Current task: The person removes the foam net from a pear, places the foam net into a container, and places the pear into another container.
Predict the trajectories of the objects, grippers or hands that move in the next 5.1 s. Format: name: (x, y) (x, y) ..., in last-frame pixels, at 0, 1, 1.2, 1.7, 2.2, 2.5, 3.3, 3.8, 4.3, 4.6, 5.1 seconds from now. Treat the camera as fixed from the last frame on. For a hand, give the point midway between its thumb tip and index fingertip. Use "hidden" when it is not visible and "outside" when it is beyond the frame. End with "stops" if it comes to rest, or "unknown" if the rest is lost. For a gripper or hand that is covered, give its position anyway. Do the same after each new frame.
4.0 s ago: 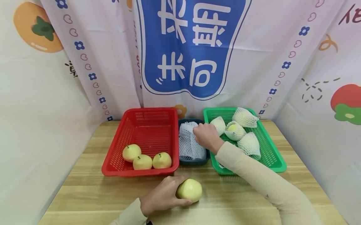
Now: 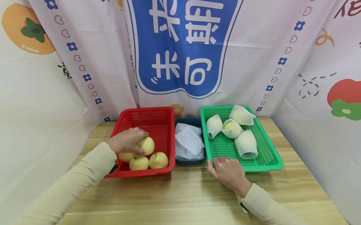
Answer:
white foam net: (246, 145) (246, 145) (246, 145) (246, 145) (246, 145) (246, 145) (246, 145) (246, 145) (246, 149) (244, 150) (239, 144)
left hand: (143, 147) (147, 146) (148, 140) (160, 161) (165, 170) stops
right hand: (209, 164) (208, 162) (208, 162) (207, 161) (208, 162) (208, 163) (222, 151) (239, 139) (237, 141) (234, 143) (233, 147)

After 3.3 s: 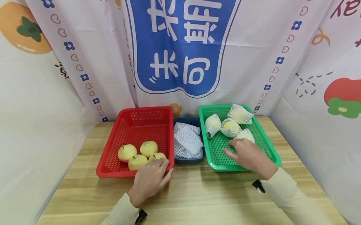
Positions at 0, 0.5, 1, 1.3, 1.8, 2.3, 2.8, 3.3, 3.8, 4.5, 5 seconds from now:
yellow pear: (245, 137) (245, 137) (244, 143) (244, 143) (241, 142) (243, 141) (244, 129) (226, 130) (199, 168) (188, 191) (189, 190)
white foam net: (245, 136) (245, 136) (245, 148) (243, 148) (238, 143) (239, 143) (240, 131) (221, 131) (193, 170) (183, 193) (185, 192)
right hand: (221, 150) (237, 138) (236, 140) (233, 142) (232, 146) (235, 144) (238, 134) (220, 131) (194, 166) (185, 190) (185, 189)

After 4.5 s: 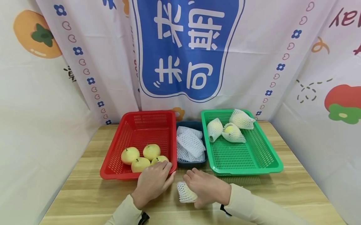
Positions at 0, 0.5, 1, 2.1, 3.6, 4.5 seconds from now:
white foam net: (187, 192) (188, 192) (191, 188) (195, 189) (198, 186) (196, 191)
left hand: (167, 170) (167, 172) (175, 195) (180, 184) (187, 184) (185, 189)
right hand: (188, 192) (187, 192) (189, 187) (191, 188) (190, 185) (194, 191)

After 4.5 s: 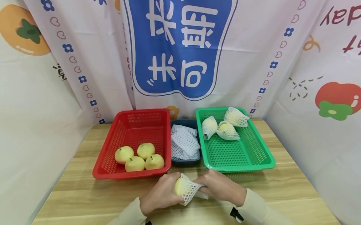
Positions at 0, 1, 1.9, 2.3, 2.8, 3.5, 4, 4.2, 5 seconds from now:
yellow pear: (183, 187) (179, 186) (179, 187) (180, 186) (180, 186) (179, 186) (179, 187) (176, 192) (144, 148)
white foam net: (191, 189) (196, 145) (184, 143) (182, 146) (186, 143) stops
left hand: (179, 188) (179, 188) (179, 188) (179, 188) (179, 187) (179, 187) (177, 188) (172, 194) (145, 150)
right hand: (189, 189) (197, 142) (181, 142) (179, 153) (182, 141) (201, 165) (204, 168) stops

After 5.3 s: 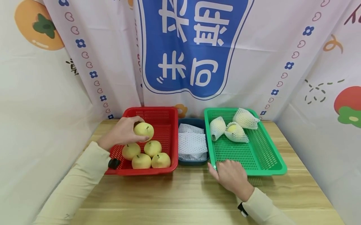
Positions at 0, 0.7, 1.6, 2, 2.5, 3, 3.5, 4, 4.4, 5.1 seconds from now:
left hand: (142, 132) (140, 135) (137, 134) (136, 127) (155, 150) (170, 167) stops
right hand: (211, 170) (211, 170) (211, 169) (211, 169) (211, 169) (211, 169) (211, 169) (211, 172) (219, 148) (229, 134)

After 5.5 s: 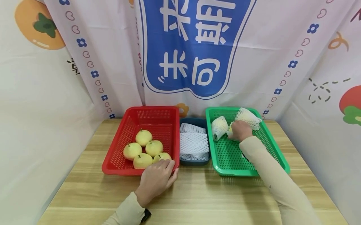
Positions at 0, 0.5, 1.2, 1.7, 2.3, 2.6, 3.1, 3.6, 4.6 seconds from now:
pear in white foam net: (235, 131) (233, 131) (236, 132) (226, 126) (208, 145) (197, 168) (191, 188) (193, 192) (197, 185)
left hand: (170, 167) (170, 168) (170, 167) (170, 167) (170, 166) (169, 167) (169, 167) (169, 167) (192, 183)
right hand: (227, 135) (226, 135) (229, 135) (222, 128) (202, 142) (195, 164) (188, 183) (190, 185) (201, 181)

